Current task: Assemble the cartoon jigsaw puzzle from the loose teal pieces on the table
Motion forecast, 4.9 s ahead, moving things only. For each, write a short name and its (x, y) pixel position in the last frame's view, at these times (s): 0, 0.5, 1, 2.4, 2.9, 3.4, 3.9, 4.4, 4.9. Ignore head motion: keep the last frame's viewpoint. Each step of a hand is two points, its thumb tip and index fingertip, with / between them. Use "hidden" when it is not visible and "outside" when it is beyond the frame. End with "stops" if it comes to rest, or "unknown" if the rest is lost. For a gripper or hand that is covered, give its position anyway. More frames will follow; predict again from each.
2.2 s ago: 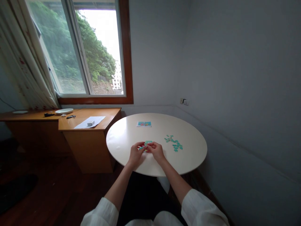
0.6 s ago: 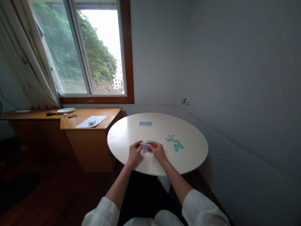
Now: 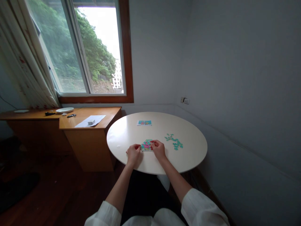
right hand: (151, 143)/(150, 142) (150, 143)/(149, 143) (150, 144)/(149, 143) (151, 144)/(149, 143) (151, 144)/(149, 143) (150, 144)/(148, 143) (170, 142)/(167, 140) (172, 146)/(168, 145) (171, 145)/(170, 144)

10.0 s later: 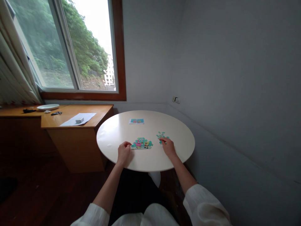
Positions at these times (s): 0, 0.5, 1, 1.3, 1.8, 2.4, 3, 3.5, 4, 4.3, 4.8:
teal jigsaw piece: (160, 143) (160, 143) (160, 143) (159, 143) (158, 144) (158, 144) (157, 145) (157, 144) (157, 142) (157, 142) (153, 141)
right hand: (162, 141)/(158, 140) (162, 141)/(158, 140) (162, 141)/(158, 140) (161, 142)/(157, 140) (161, 142)/(157, 141) (160, 142)/(156, 141) (160, 142)/(156, 141) (157, 144)/(156, 144) (157, 144)/(156, 144) (157, 143)/(156, 143) (153, 142)/(152, 142)

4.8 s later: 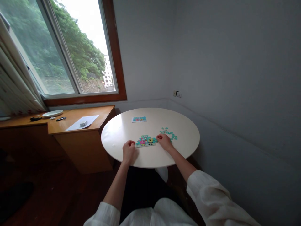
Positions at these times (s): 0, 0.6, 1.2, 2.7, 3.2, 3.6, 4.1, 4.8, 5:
right hand: (157, 138)/(155, 139) (158, 139)/(156, 139) (158, 140)/(156, 140) (158, 140)/(156, 141) (158, 140)/(156, 140) (160, 138)/(157, 138) (175, 135)/(171, 134) (162, 137)/(162, 138) (162, 138)/(161, 139)

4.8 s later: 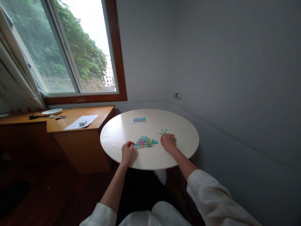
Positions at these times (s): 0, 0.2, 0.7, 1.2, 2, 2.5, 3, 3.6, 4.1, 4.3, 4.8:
teal jigsaw piece: hidden hidden (160, 133) (159, 137) (159, 138) (159, 140) stops
left hand: (132, 145)/(135, 145) (132, 145)/(135, 145) (132, 145)/(135, 145) (137, 142)/(140, 141) (148, 149)/(148, 142) (148, 148)/(148, 143) (147, 148)/(148, 143) (144, 145)/(145, 142) (142, 144)/(143, 142) stops
right hand: (161, 139)/(161, 139) (162, 139)/(161, 141) (161, 139)/(157, 135) (157, 135)/(158, 135) (160, 139)/(157, 138) (161, 138)/(160, 135) (170, 139)/(168, 139) (170, 144)/(169, 143) (168, 144)/(167, 142) (165, 144)/(164, 142) (166, 141)/(163, 141)

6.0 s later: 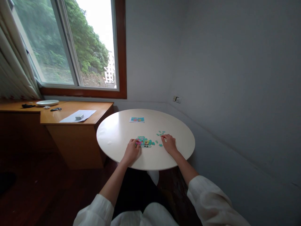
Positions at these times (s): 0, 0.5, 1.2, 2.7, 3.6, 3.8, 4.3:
teal jigsaw piece: hidden (158, 136) (157, 138) (136, 138) (131, 137) stops
left hand: (138, 143)/(140, 143) (138, 144)/(140, 143) (138, 144)/(140, 143) (136, 139)/(136, 140) (133, 139)/(132, 134) stops
right hand: (163, 138)/(161, 137) (158, 137)/(157, 137) (158, 138)/(158, 138) (138, 139)/(137, 137) (147, 135)/(147, 136) (148, 136)/(149, 138) (149, 139)/(152, 141)

